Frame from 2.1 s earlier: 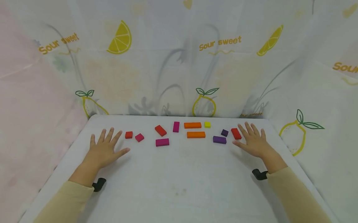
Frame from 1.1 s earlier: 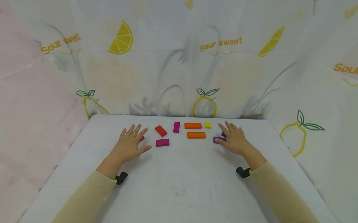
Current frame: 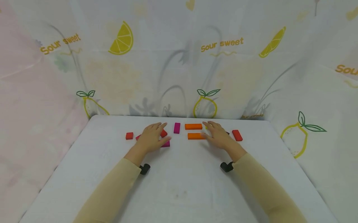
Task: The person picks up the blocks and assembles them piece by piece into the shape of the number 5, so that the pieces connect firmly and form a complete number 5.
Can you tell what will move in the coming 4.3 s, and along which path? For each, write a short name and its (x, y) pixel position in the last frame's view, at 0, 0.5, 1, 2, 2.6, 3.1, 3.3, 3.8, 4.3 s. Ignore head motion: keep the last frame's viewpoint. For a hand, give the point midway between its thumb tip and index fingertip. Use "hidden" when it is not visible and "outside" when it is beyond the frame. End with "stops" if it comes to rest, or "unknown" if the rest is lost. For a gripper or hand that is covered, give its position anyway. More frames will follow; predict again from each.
left hand: (165, 131) (169, 128) (172, 127) (176, 126) (176, 128) stops
right hand: (199, 129) (194, 127) stops

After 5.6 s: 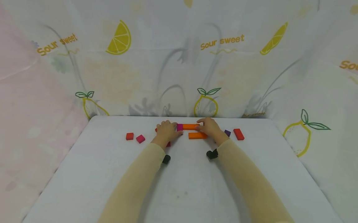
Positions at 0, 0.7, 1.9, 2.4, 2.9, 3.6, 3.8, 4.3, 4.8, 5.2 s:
right hand: (194, 125) (206, 125) (205, 127) stops

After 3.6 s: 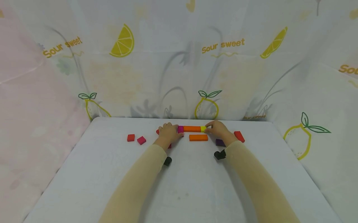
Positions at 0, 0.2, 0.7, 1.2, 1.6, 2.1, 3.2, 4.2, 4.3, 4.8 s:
short magenta block: (169, 147) (169, 147) (169, 147) (169, 147) (169, 147) (169, 147) (165, 145) (172, 145) (173, 145) (179, 145)
left hand: (178, 131) (178, 131) (177, 131) (176, 131) (177, 131) (175, 131) (162, 145) (168, 145) (169, 145) (174, 145)
right hand: (202, 129) (202, 130) (202, 129) (204, 130) (204, 130) (205, 130) (201, 138) (200, 139) (200, 140) (198, 142)

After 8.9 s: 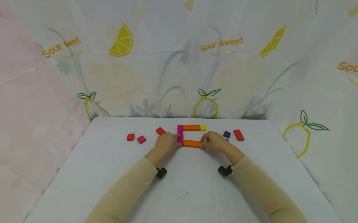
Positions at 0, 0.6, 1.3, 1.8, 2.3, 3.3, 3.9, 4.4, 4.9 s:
right hand: (197, 145) (198, 145) (198, 146) (198, 146) (198, 146) (211, 133) (221, 132) (224, 134) (225, 135)

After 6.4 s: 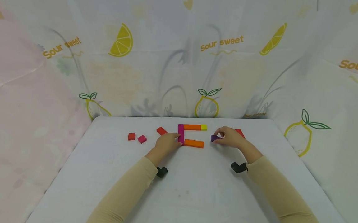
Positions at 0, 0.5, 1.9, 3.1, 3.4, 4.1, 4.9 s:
small dark purple cube: (214, 138) (209, 143) stops
right hand: (211, 139) (206, 144) (204, 146) (204, 146) (204, 145) (217, 138) (221, 142)

